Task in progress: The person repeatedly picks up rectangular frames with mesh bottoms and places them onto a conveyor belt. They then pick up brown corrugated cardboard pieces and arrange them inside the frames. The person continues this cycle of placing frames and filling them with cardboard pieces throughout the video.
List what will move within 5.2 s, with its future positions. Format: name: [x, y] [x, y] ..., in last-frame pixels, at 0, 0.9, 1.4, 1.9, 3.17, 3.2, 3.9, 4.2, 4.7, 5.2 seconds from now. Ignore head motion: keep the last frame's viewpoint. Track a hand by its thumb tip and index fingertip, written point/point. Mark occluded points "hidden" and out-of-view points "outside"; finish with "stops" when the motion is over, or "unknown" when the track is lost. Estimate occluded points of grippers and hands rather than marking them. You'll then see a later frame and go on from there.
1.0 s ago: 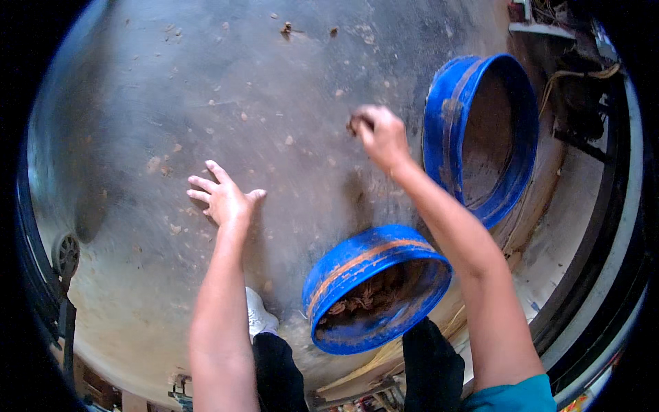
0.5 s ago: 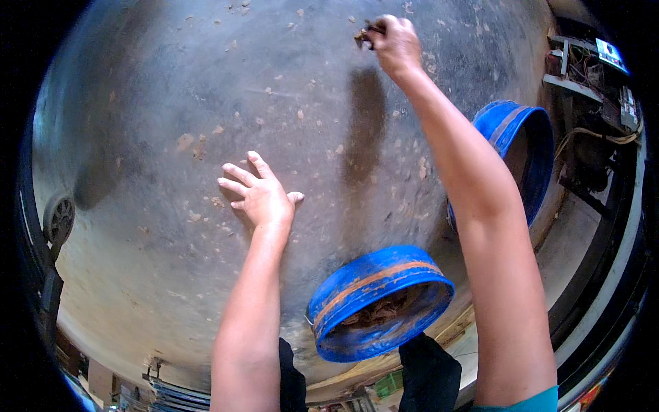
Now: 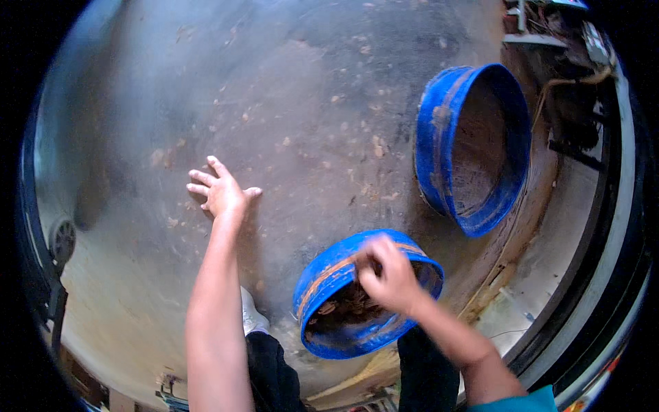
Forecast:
left hand: [253, 195]/[208, 159] outside outside outside outside outside unknown
right hand: [364, 265]/[362, 257] outside/[393, 408] outside outside unknown

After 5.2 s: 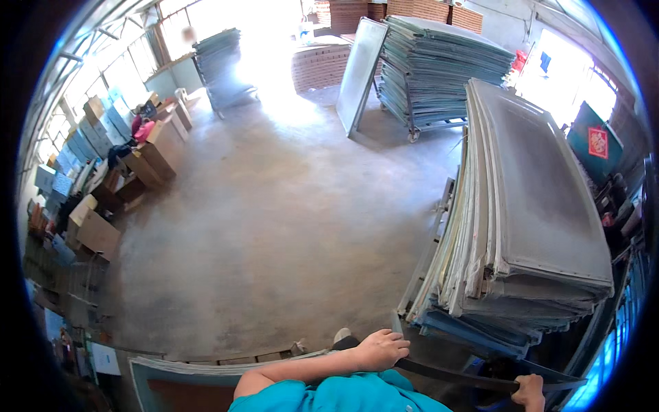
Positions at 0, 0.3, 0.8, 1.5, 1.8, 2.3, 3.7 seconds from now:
metal cart loaded with stacked mesh frames: [520, 237] [516, 233] [505, 231] [481, 235] [470, 232] [474, 249] [435, 212]
left hand: [395, 358]/[402, 352] [381, 335]/[391, 330] [328, 282]/[334, 275] [287, 220]/[288, 214] [275, 199]/[283, 199] [274, 192]/[282, 194] [291, 132]/[297, 127]
right hand: [513, 392]/[515, 387] [503, 381]/[504, 380] [452, 370]/[457, 365] [369, 328]/[378, 323] [338, 314]/[346, 314] [318, 314]/[331, 312] [283, 223]/[294, 232]

